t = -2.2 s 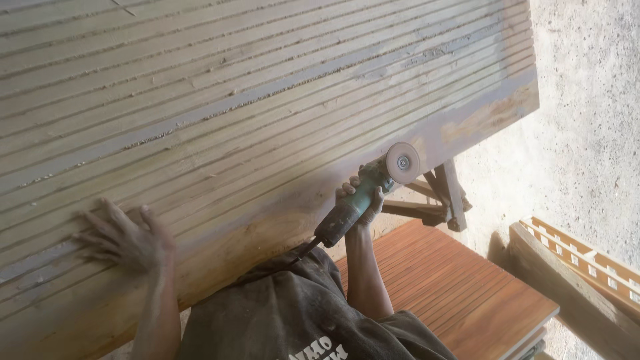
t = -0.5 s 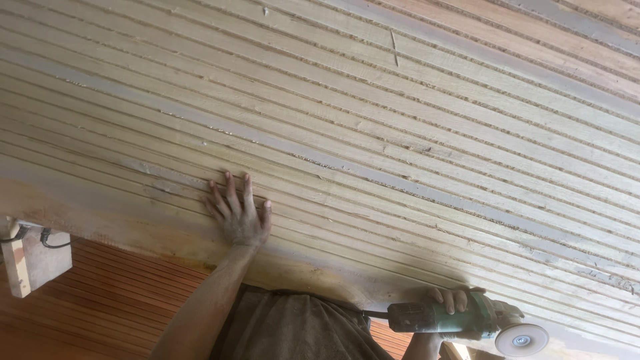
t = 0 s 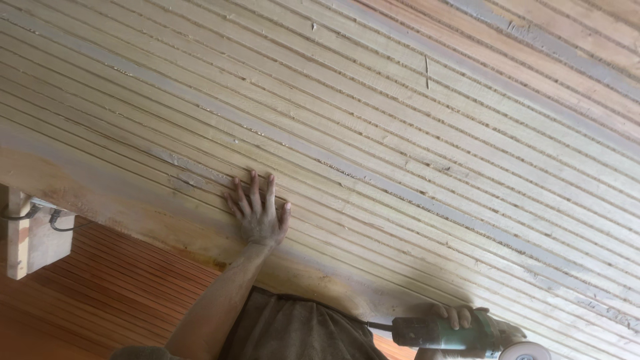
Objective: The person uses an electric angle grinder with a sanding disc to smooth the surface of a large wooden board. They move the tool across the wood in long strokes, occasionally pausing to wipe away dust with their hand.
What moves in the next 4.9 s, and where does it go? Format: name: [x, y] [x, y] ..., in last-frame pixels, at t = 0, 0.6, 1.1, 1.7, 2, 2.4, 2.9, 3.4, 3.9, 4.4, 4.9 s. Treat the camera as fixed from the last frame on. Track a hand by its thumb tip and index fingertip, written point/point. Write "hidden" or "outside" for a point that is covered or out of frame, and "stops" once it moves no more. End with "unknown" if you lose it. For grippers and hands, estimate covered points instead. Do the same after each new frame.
green angle grinder: [466, 336] hidden hidden [444, 332] [447, 285] [435, 177] [436, 146] [324, 119] [322, 80] [465, 256] [462, 326]
left hand: [288, 204]/[269, 175] [288, 209]/[271, 186] [284, 208]/[267, 184] [273, 202]/[256, 173] [275, 206]/[258, 176] [277, 211]/[263, 183] [279, 214]/[258, 188] [283, 218]/[263, 190] [297, 225]/[280, 196] [288, 199]/[268, 175] [360, 316]/[368, 294]

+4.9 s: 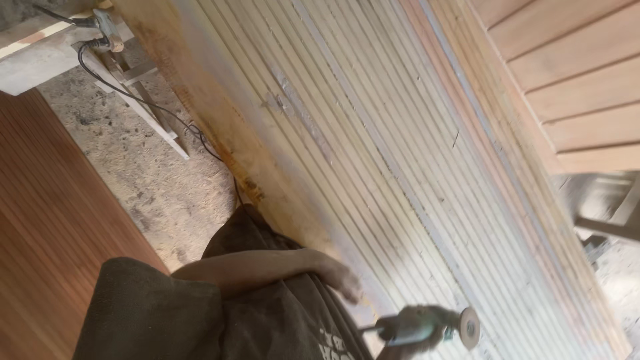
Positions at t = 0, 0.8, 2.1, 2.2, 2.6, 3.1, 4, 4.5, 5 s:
green angle grinder: [424, 325] [438, 327] [386, 306] [387, 319] outside outside outside [505, 343] [495, 323]
black power cord: [215, 155] [297, 252] [312, 228] [314, 229] [329, 248] [397, 300] [349, 319] [372, 337] [382, 343]
left hand: [354, 293]/[355, 280] [259, 205]/[246, 204] [335, 201]/[348, 186] [336, 202]/[350, 186] [351, 227]/[365, 214] [407, 295]/[416, 285] [338, 296]/[341, 287] [325, 300]/[339, 278] [357, 328]/[370, 309]
right hand: [449, 312]/[453, 305] [449, 322]/[452, 318] [383, 295]/[406, 301] [387, 310]/[406, 319] outside outside outside [487, 347]/[525, 336] [494, 341]/[513, 307]

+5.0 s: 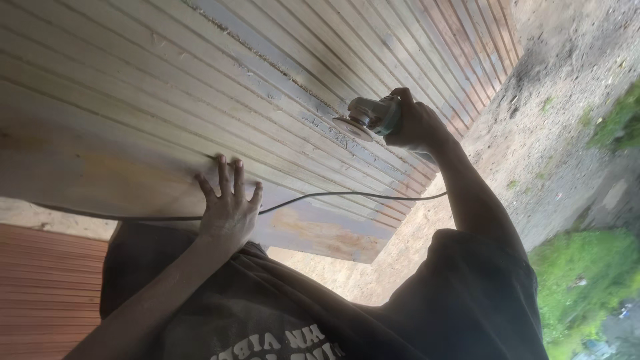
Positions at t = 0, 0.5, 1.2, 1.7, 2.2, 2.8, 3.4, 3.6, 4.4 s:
green angle grinder: [385, 119] [396, 118] [409, 124] [424, 139] [431, 145] [445, 149] [466, 197] [428, 221] [362, 202]
black power cord: [290, 202] [303, 204] [309, 196] [321, 202] [333, 206] [336, 205] [313, 212] [287, 207] [248, 131]
left hand: [254, 205]/[259, 178] [269, 207]/[270, 182] [286, 197]/[289, 173] [296, 196]/[309, 173] [310, 197]/[318, 174] [317, 199]/[322, 174] [288, 192]/[300, 170] [234, 168]/[259, 151] [139, 93]/[134, 58]
right hand: [389, 137]/[395, 92] [395, 132]/[397, 88] [416, 138]/[416, 107] [424, 155]/[428, 125] [429, 163]/[432, 134] [442, 163]/[447, 140] [450, 204]/[479, 191] [422, 208]/[440, 209] [375, 193]/[368, 188]

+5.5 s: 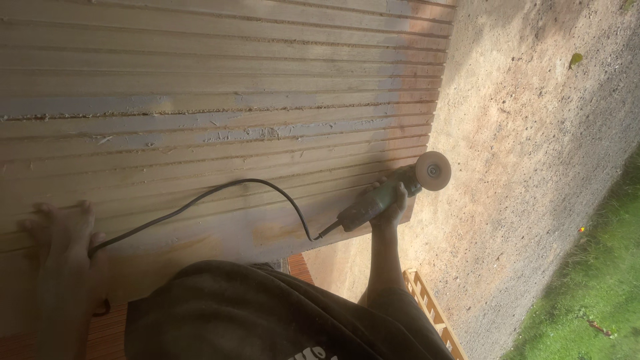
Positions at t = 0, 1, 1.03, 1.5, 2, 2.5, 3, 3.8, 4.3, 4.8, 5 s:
green angle grinder: [388, 195] [403, 147] [404, 146] [424, 142] [426, 141] [414, 137] [401, 138] [388, 138] [382, 140] [374, 140] [371, 138]
black power cord: [215, 189] [232, 166] [232, 165] [238, 174] [238, 175] [243, 174] [274, 183] [292, 187] [292, 185] [223, 161] [196, 161]
left hand: [105, 236]/[88, 207] [113, 214]/[98, 183] [114, 216]/[99, 185] [115, 225]/[96, 193] [114, 227]/[96, 192] [121, 228]/[99, 194] [178, 220]/[145, 194] [218, 214]/[192, 186] [223, 228]/[223, 202] [113, 225]/[109, 198] [53, 233]/[44, 210]
right hand: [403, 185]/[387, 178] [413, 132]/[417, 132] [414, 129]/[417, 128] [433, 122]/[434, 122] [433, 124]/[434, 126] [423, 120]/[427, 123] [407, 120]/[406, 123] [395, 119]/[394, 122] [389, 117]/[386, 120] [382, 119]/[382, 120] [380, 117]/[379, 117]

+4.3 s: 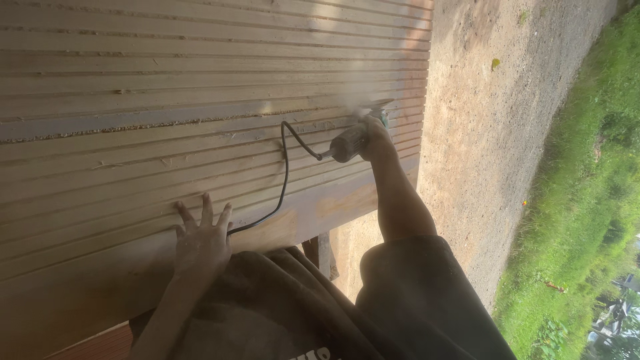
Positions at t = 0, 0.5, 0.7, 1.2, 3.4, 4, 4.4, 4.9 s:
green angle grinder: [358, 135] [352, 135] [349, 134] [344, 136] [316, 135] [301, 137] [293, 138] [289, 141]
black power cord: [286, 180] [223, 162] [197, 166] [182, 164] [140, 159] [162, 155] [173, 154] [187, 150]
left hand: [228, 226]/[225, 203] [130, 229]/[122, 205] [73, 242]/[61, 223] [61, 258]/[38, 220] outside [19, 195]/outside [50, 199]/outside [83, 183]/[34, 166]
right hand: [361, 114]/[359, 117] [355, 116]/[356, 117] [354, 114]/[353, 115] [344, 123]/[344, 118] [319, 114]/[317, 119] [302, 115]/[306, 123] [292, 117]/[299, 125] [291, 119]/[291, 123]

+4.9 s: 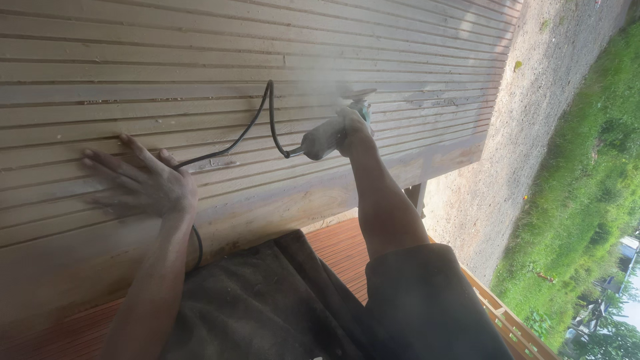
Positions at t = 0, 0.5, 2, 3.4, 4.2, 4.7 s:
green angle grinder: [336, 130] [317, 131] [251, 132] [240, 153] [251, 172] [235, 172]
black power cord: [245, 132] [221, 137] [35, 169] outside [233, 271] [183, 323]
left hand: [156, 155]/[121, 138] [157, 180]/[142, 153] outside [255, 234]/[215, 204] [240, 271]/[239, 260] [237, 230]/[224, 211]
right hand: [340, 109]/[339, 112] [306, 114]/[301, 114] [254, 110]/[253, 119] [207, 145]/[281, 100] [261, 203]/[256, 172] [246, 185]/[246, 168]

